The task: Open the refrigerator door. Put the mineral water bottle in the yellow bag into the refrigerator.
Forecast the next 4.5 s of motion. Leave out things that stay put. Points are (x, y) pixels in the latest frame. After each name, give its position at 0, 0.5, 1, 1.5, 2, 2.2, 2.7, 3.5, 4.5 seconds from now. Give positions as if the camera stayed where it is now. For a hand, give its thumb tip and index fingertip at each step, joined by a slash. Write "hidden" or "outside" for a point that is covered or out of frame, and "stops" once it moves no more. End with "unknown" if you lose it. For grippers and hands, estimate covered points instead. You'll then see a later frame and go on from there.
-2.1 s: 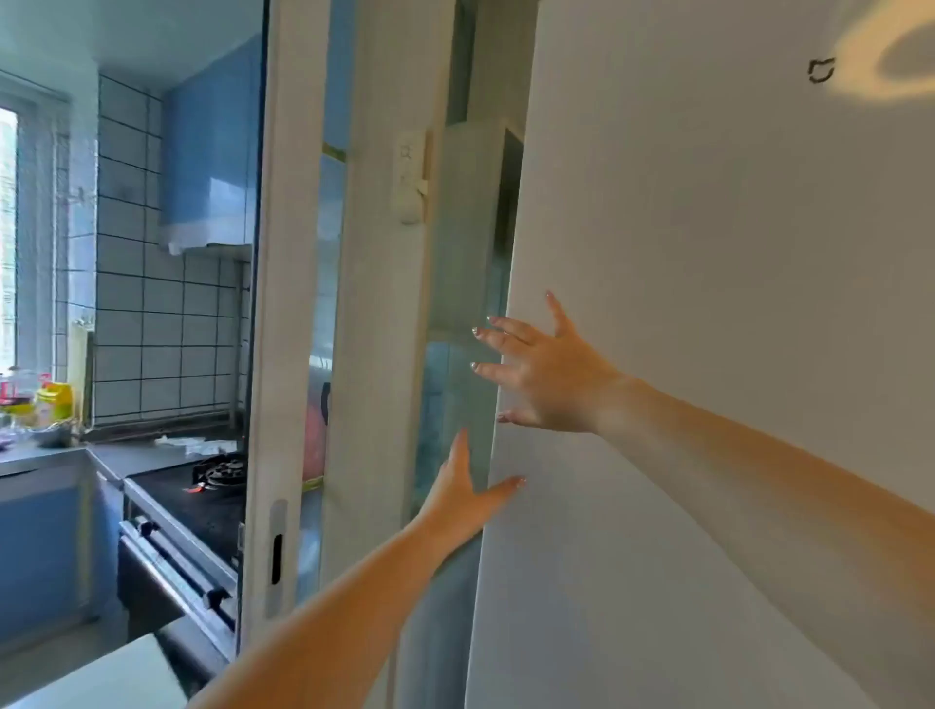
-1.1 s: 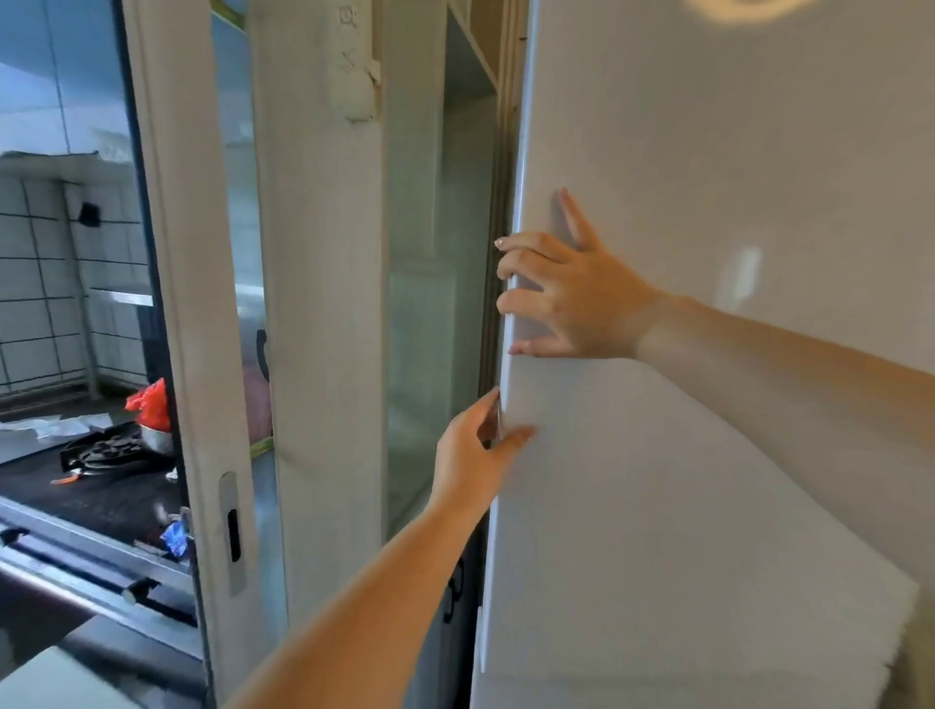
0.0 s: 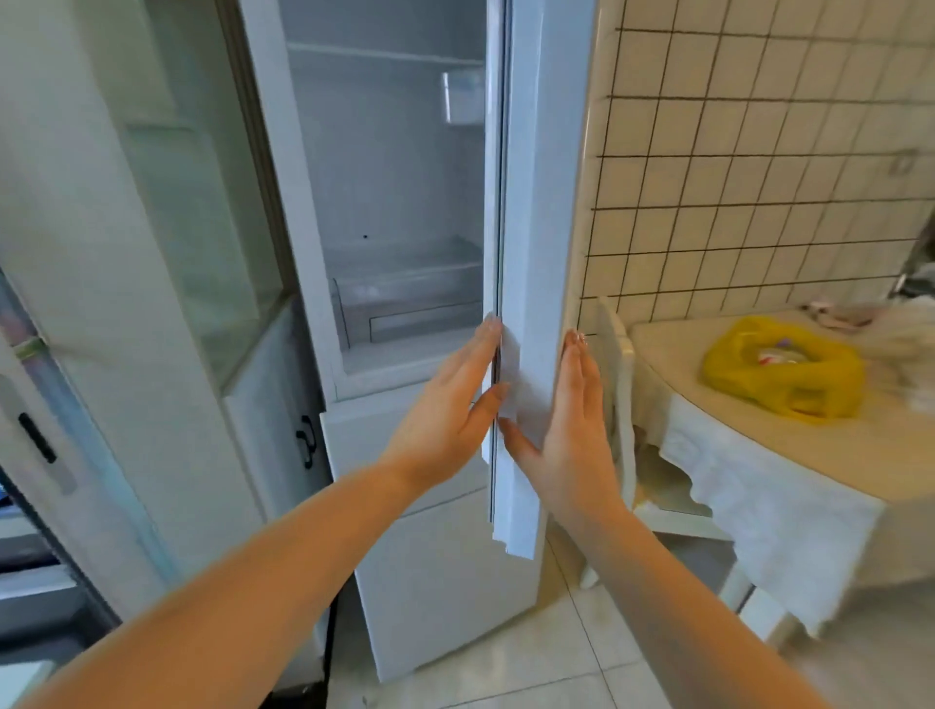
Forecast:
white refrigerator door: (535, 219) (737, 250) (769, 252) (764, 246) (747, 240) (747, 241) (763, 246) (763, 246) hidden
left hand: (503, 382)/(497, 316) (711, 418)/(715, 345) (738, 419)/(720, 363) (751, 425)/(749, 372) (764, 407)/(776, 357) (763, 411)/(774, 360) (895, 420)/(900, 370) outside (856, 366)/(822, 360)
right hand: (495, 413)/(568, 330) (720, 413)/(837, 345) (863, 382)/outside (760, 444)/(779, 385) (797, 425)/(807, 362) (791, 427)/(803, 364) (924, 450)/outside outside (841, 363)/(823, 346)

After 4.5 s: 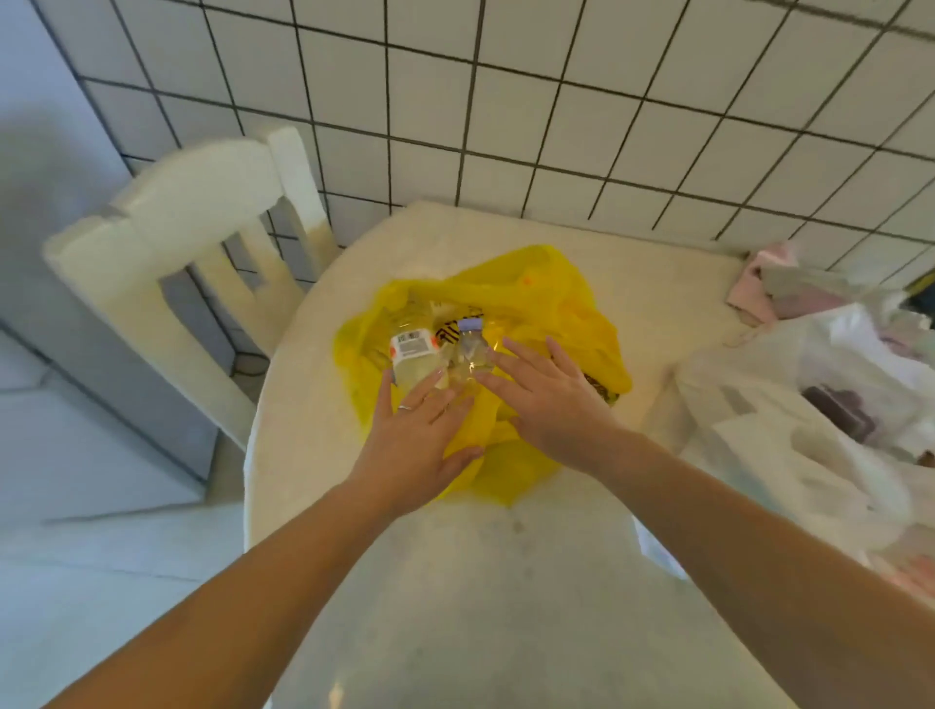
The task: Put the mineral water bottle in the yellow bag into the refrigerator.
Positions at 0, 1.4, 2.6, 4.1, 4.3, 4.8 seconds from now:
yellow plastic bag: (489, 358) (507, 389) (487, 430) hidden hidden hidden
white-capped water bottle with red label: (415, 355) (419, 349) (396, 299) hidden hidden hidden
blue-capped water bottle with blue label: (470, 355) (474, 378) (517, 319) hidden hidden hidden
left hand: (479, 445)/(467, 400) (425, 431)/(440, 364) (411, 295)/(381, 231) unknown
right hand: (515, 415)/(487, 373) (469, 352)/(487, 305) (508, 306)/(545, 239) unknown

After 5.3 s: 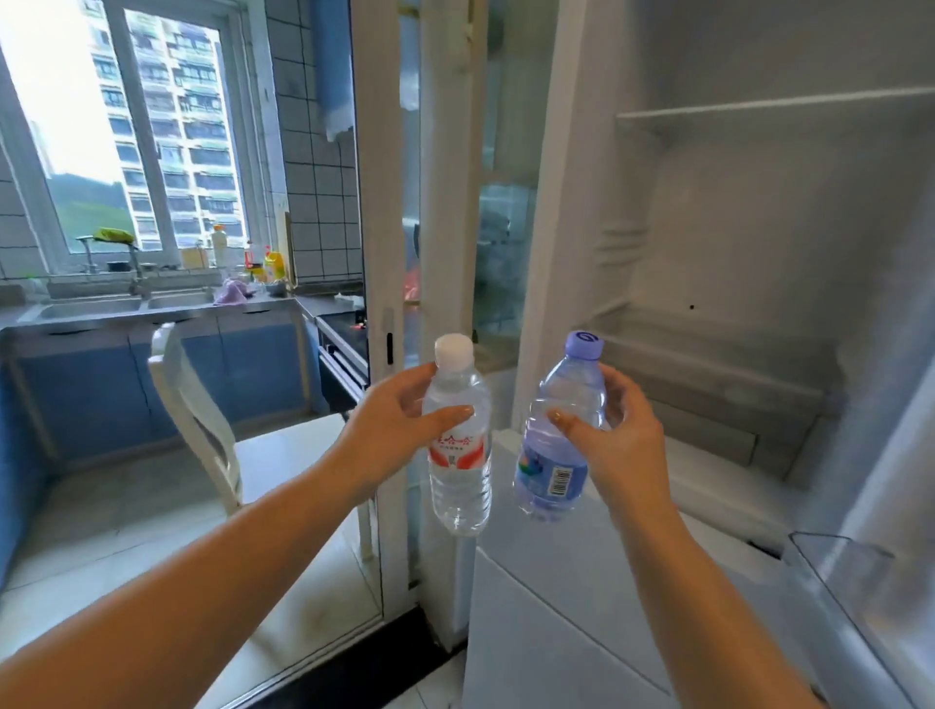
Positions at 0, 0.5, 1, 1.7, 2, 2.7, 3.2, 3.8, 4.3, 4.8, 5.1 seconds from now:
white-capped water bottle with red label: (459, 436) (588, 316) (649, 276) (661, 284) (661, 283) (660, 280) (659, 271) (656, 266) stops
blue-capped water bottle with blue label: (562, 427) (653, 320) (706, 284) (700, 296) (703, 297) (698, 288) (693, 280) stops
left hand: (467, 406)/(462, 364) (591, 286)/(591, 263) (657, 243)/(656, 228) (675, 254)/(667, 231) (669, 295)/(651, 248) (663, 312)/(646, 261) (670, 283)/(653, 261) (655, 264)/(667, 274) (658, 281)/(657, 255) (656, 310)/(663, 277) (654, 356)/(672, 324)
right hand: (547, 412)/(584, 370) (645, 305)/(681, 276) (700, 264)/(738, 240) (695, 279)/(728, 256) (673, 311)/(734, 277) (671, 311)/(703, 289) (669, 303)/(696, 288) (661, 297)/(686, 294) (677, 296)/(710, 275) (687, 308)/(712, 274) (688, 369)/(720, 338)

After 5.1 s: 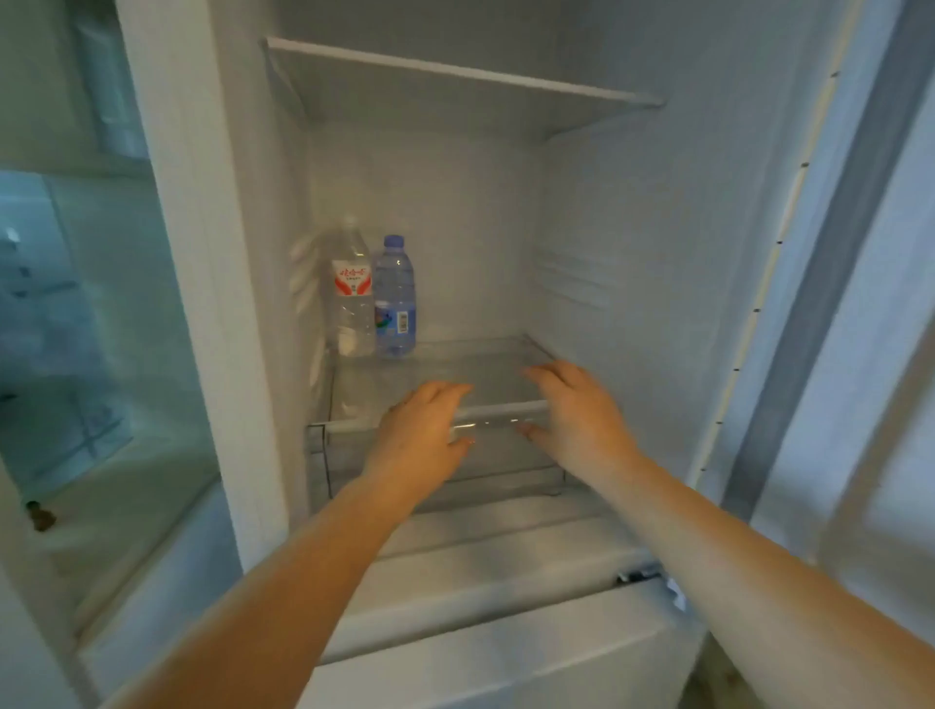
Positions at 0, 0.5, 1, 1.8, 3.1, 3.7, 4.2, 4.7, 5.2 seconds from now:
left hand: (471, 437)/(467, 383) (670, 653)/(670, 567) unknown
right hand: (519, 440)/(529, 384) (746, 652)/(759, 557) unknown

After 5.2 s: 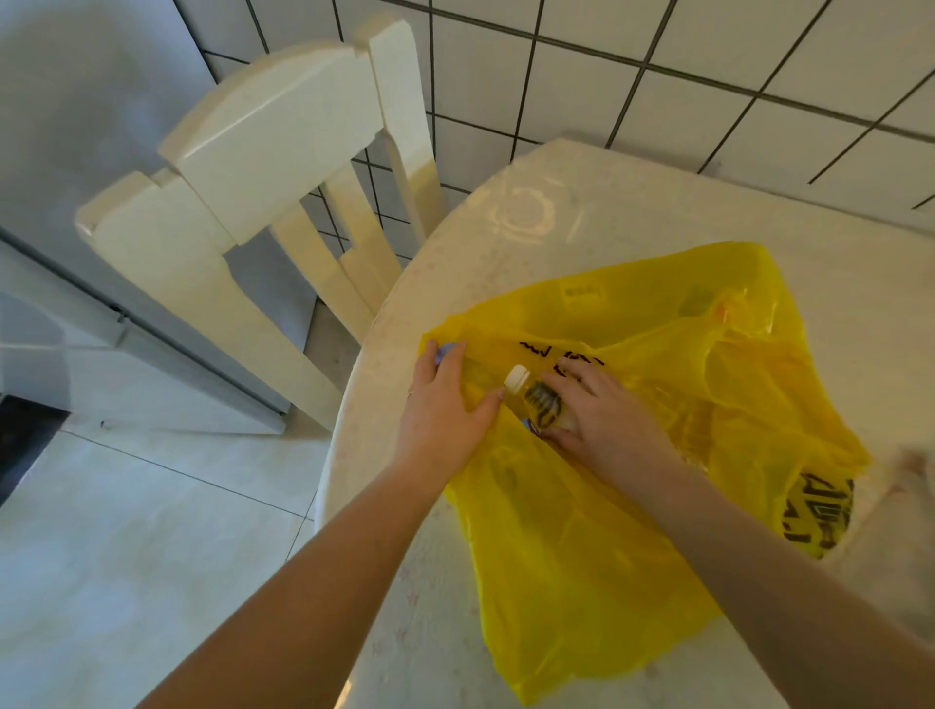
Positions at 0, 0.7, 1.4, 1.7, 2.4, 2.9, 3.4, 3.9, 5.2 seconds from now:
blue-capped water bottle with blue label: (497, 402) (509, 383) (612, 471) (595, 477) hidden hidden hidden hidden hidden
white-capped water bottle with red label: (584, 431) (592, 412) (724, 458) (733, 487) hidden hidden hidden hidden hidden
left hand: (502, 383)/(463, 332) (541, 370)/(509, 320) (656, 498)/(624, 367) (646, 491)/(610, 408) unknown
right hand: (542, 429)/(542, 369) (555, 420)/(567, 354) (687, 460)/(764, 381) (698, 488)/(774, 395) unknown

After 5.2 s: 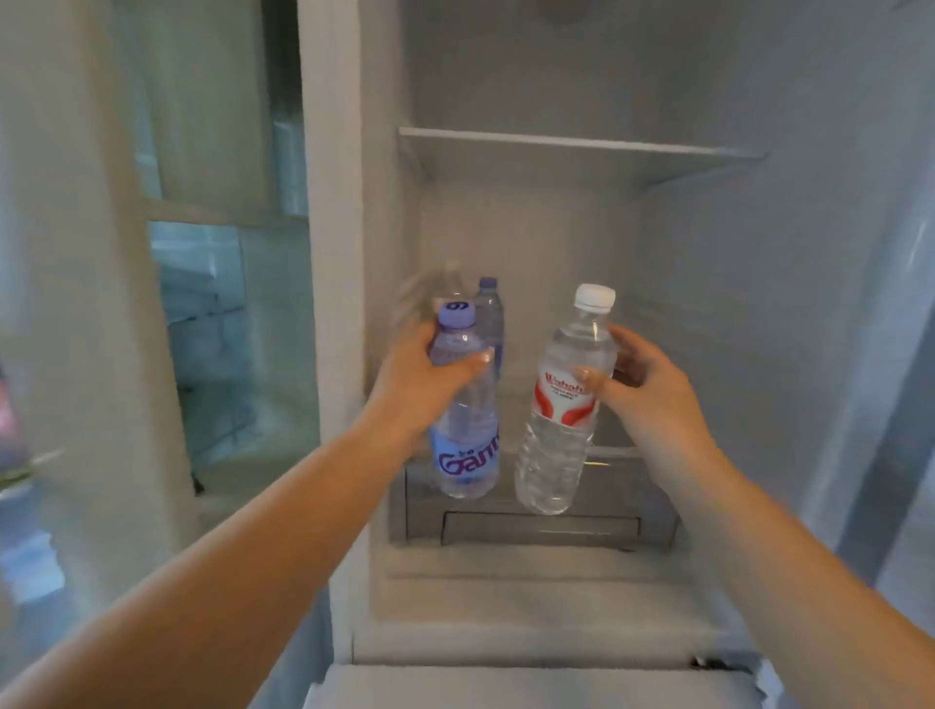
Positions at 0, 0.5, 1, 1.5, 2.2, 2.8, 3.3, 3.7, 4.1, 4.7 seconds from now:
blue-capped water bottle with blue label: (463, 402) (529, 363) (526, 359) (526, 355) (526, 344) (525, 334) stops
white-capped water bottle with red label: (565, 401) (597, 349) (573, 349) (574, 347) (567, 340) (561, 331) stops
left hand: (484, 358)/(472, 326) (547, 316)/(527, 301) (548, 316)/(527, 300) (547, 389)/(512, 320) (534, 379)/(513, 321) (539, 379)/(529, 318) (532, 386)/(520, 326) (531, 374)/(525, 333) (568, 402)/(563, 355) outside/(705, 661)
right hand: (576, 374)/(593, 326) (602, 317)/(611, 289) (576, 322)/(589, 298) (547, 375)/(577, 323) (551, 374)/(581, 325) (547, 362)/(570, 320) (536, 347)/(561, 320) (564, 354)/(572, 321) (608, 401)/(611, 355) outside/(791, 670)

